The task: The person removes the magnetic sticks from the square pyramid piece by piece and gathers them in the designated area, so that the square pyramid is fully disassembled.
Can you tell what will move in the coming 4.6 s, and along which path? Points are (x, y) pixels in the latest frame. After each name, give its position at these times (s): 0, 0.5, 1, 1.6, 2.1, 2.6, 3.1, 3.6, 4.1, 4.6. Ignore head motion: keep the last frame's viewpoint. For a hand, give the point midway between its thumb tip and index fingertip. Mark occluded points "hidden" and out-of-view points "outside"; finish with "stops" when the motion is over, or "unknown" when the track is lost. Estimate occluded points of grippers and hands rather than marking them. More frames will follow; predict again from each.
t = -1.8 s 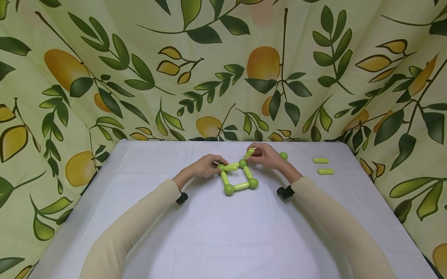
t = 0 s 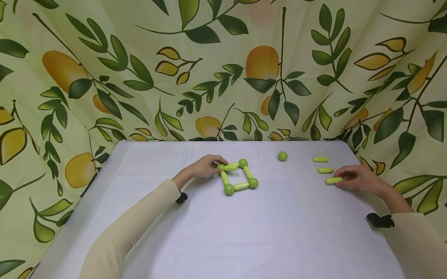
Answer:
light green magnetic stick: (231, 167) (231, 167) (232, 166) (233, 167) (234, 167) (234, 167) (234, 166) (236, 165) (237, 164) (251, 147)
right hand: (341, 183) (340, 184) (338, 169) (293, 163) (258, 167) (241, 171) (240, 170) (241, 167) (243, 166) (256, 149)

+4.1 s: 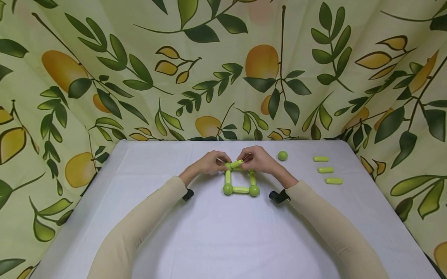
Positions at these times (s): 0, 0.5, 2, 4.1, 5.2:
light green magnetic stick: (237, 164) (250, 147) (339, 158) (339, 161) (338, 162)
right hand: (242, 165) (256, 148) (348, 158) (348, 158) (304, 161)

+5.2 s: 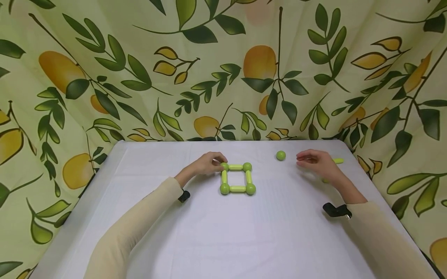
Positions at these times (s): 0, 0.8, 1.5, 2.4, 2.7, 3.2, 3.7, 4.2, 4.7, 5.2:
light green magnetic stick: (249, 177) (250, 180) (249, 180) (249, 180) (249, 179) (249, 179) (250, 180) (250, 180) (253, 177) (272, 176)
left hand: (227, 167) (228, 169) (236, 170) (247, 169) stops
right hand: (301, 161) (263, 173) (254, 178) (253, 180) (252, 180) (252, 180) (253, 180) (253, 180) (256, 176) (275, 174)

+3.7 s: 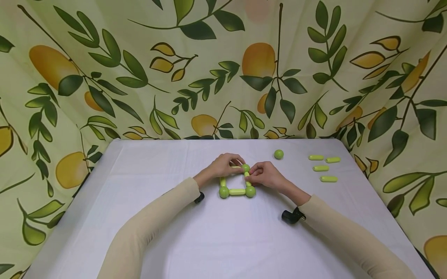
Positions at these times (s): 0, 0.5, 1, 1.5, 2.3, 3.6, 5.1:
light green magnetic stick: (248, 179) (248, 179) (251, 176) (270, 175) (330, 171) (340, 168) (341, 170)
left hand: (247, 169) (246, 169) (246, 169) (246, 169) (246, 169) (246, 169) (235, 171)
right hand: (251, 179) (251, 179) (254, 175) (273, 173) (333, 173) (340, 169) (288, 156)

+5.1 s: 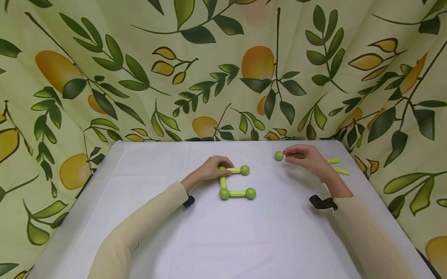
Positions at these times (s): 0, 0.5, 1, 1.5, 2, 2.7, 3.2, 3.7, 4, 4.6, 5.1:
green magnetic ball: (244, 170) (244, 170) (244, 169) (246, 170) (247, 170) (248, 171) (256, 166) (264, 163) (271, 164) (280, 166) (280, 167)
right hand: (288, 157) (259, 169) (245, 172) (246, 173) (248, 173) (250, 172) (259, 168) (267, 163) (273, 165) (281, 167) (284, 166)

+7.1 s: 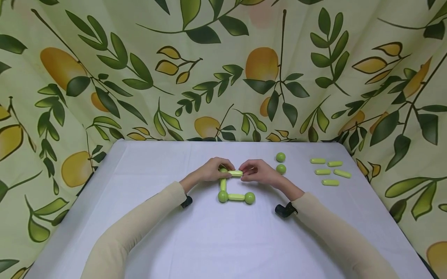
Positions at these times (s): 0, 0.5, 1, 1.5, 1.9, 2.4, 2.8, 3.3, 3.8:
light green magnetic stick: (235, 174) (237, 175) (238, 174) (238, 174) (248, 168) (303, 170) (337, 178) (352, 184) (352, 185)
right hand: (243, 176) (243, 177) (245, 177) (244, 176) (256, 171) (311, 173) (348, 182) (362, 186) (363, 188)

